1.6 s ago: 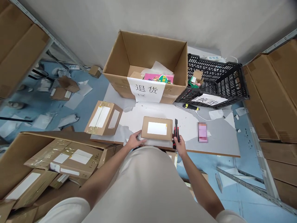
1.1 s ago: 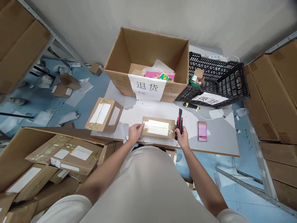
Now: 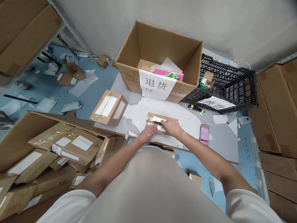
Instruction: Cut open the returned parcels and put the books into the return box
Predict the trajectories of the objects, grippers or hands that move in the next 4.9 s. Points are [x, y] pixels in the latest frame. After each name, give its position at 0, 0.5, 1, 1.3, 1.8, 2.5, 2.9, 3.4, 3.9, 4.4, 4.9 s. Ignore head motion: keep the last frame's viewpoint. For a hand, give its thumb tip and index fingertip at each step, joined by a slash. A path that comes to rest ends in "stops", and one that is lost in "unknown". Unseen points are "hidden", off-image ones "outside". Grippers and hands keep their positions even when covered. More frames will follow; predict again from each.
small taped cardboard parcel: [161, 124] [164, 125] [165, 124] [165, 125] [165, 122] [165, 120] [166, 120] [161, 118] [161, 115] stops
red and black utility knife: [160, 124] [192, 134] [188, 137] [187, 138] [187, 139] [182, 136] [179, 134] [181, 124] [179, 131] stops
left hand: [153, 132]/[158, 130] [154, 132]/[160, 130] [161, 134]/[162, 115] [160, 135]/[162, 116] [162, 132]/[161, 114] [160, 131]/[156, 122] [164, 113]/[162, 103] [151, 113]/[146, 108] [156, 125]/[159, 106] [156, 123]/[159, 105] [157, 122]/[159, 105]
right hand: [163, 126]/[163, 124] [198, 137]/[197, 137] [189, 139]/[186, 141] [188, 140]/[186, 142] [188, 140]/[188, 144] unknown

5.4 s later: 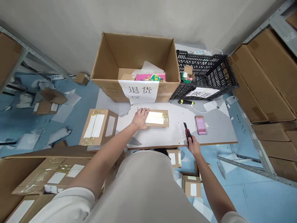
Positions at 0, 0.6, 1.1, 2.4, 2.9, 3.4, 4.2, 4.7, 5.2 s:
small taped cardboard parcel: [154, 118] [152, 124] [152, 122] [153, 120] [152, 118] [152, 118] [147, 126] stops
red and black utility knife: [188, 134] [177, 134] stops
thin peach-colored book: hidden hidden hidden hidden hidden hidden [155, 136] [161, 132] [168, 127]
white foam wrapping sheet: hidden hidden [153, 121] [153, 121] [151, 121] [150, 121] [149, 125] [144, 127] [115, 133]
left hand: [149, 128]/[150, 110] [149, 133]/[150, 125] [152, 138]/[151, 133] [149, 132]/[140, 111] [149, 132]/[140, 112] [149, 131]/[140, 112] [142, 131]/[145, 123] [128, 132]/[133, 131] [129, 130]/[119, 119]
right hand: [188, 138]/[187, 135] [172, 123]/[175, 114] [164, 108]/[163, 104] [168, 121]/[164, 115] unknown

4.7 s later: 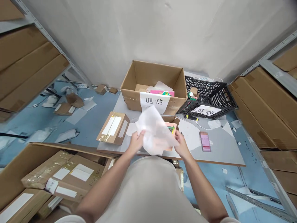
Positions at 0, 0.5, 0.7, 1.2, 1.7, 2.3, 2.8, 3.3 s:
thin peach-colored book: [170, 134] [175, 132] [171, 131] [163, 132] [175, 142] [167, 132] [171, 140] [166, 130]
white foam wrapping sheet: [155, 131] [128, 134] stops
left hand: [143, 130]/[145, 132] [142, 131]/[135, 121] [165, 144]/[164, 136] [158, 132]/[158, 129] [163, 143]/[167, 142] [157, 139]/[158, 141] [166, 143]/[170, 144] [155, 137]/[157, 138]
right hand: [170, 136]/[171, 131] [180, 134]/[182, 130] [174, 135]/[176, 128] [173, 143]/[172, 139] [179, 134]/[177, 129] [179, 128]/[177, 127] [178, 126]/[176, 118] [176, 117]/[174, 118]

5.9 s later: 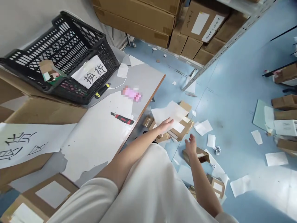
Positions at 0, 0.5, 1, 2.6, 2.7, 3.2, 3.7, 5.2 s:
small taped cardboard parcel: [39, 201] [39, 201] [52, 204] [100, 138] [100, 139] [99, 139] [102, 139] [102, 139]
white foam wrapping sheet: [169, 115] [163, 120] hidden hidden hidden hidden hidden hidden
left hand: [173, 120]/[172, 119] [98, 151]/[95, 148] outside [87, 164]/[80, 160] [85, 164]/[81, 160] [75, 164]/[77, 159] [88, 168]/[86, 162] [74, 168]/[80, 161]
right hand: [186, 140]/[189, 134] [133, 123]/[134, 119] [13, 213]/[13, 200] [106, 138]/[102, 131] [104, 137]/[101, 131] [96, 136]/[99, 131] [110, 139]/[106, 133] [100, 134]/[104, 133]

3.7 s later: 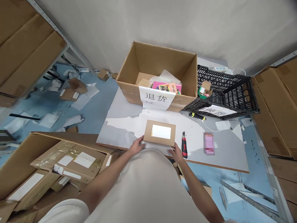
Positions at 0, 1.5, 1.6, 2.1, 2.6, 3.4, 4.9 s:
small taped cardboard parcel: [160, 134] [161, 134] [161, 132] [160, 133] [161, 128] [162, 124] [162, 123]
red and black utility knife: [184, 145] [184, 145] [184, 145] [184, 145] [184, 145] [184, 142] [196, 132]
left hand: [146, 143]/[146, 136] [146, 134]/[148, 133] [146, 132]/[148, 132] [146, 141]/[146, 135] [149, 131]/[147, 126] [153, 130]/[155, 127] [154, 131]/[159, 128]
right hand: [170, 149]/[171, 141] [174, 141]/[172, 140] [174, 138]/[172, 139] [171, 146]/[171, 140] [176, 134]/[175, 131] [181, 147]/[186, 142] [206, 135]/[192, 129]

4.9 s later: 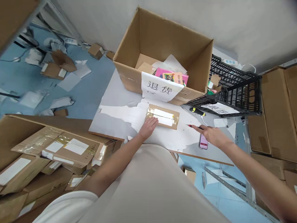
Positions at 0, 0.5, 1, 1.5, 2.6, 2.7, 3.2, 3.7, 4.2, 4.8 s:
small taped cardboard parcel: [162, 117] [165, 118] [165, 117] [165, 116] [163, 123] [164, 124] [162, 124] [163, 125] [160, 126] [160, 124]
red and black utility knife: [197, 129] [208, 129] [212, 126] [210, 132] [197, 137] [198, 141] [198, 153] [202, 135] [205, 145] [202, 150]
left hand: [154, 125]/[160, 122] [160, 128]/[164, 111] [160, 128]/[164, 109] [161, 126]/[163, 108] [157, 133]/[155, 121] [158, 129]/[156, 116] [157, 109]/[156, 106] [151, 128]/[155, 115] [159, 138]/[163, 117] [159, 137]/[162, 117]
right hand: [207, 134]/[194, 126] [187, 133]/[185, 127] [188, 131]/[185, 124] [189, 135]/[185, 128] [177, 132]/[175, 128] [178, 136]/[175, 132] [179, 142]/[176, 140] [184, 131]/[182, 128] [183, 141]/[179, 133] [185, 148]/[179, 141]

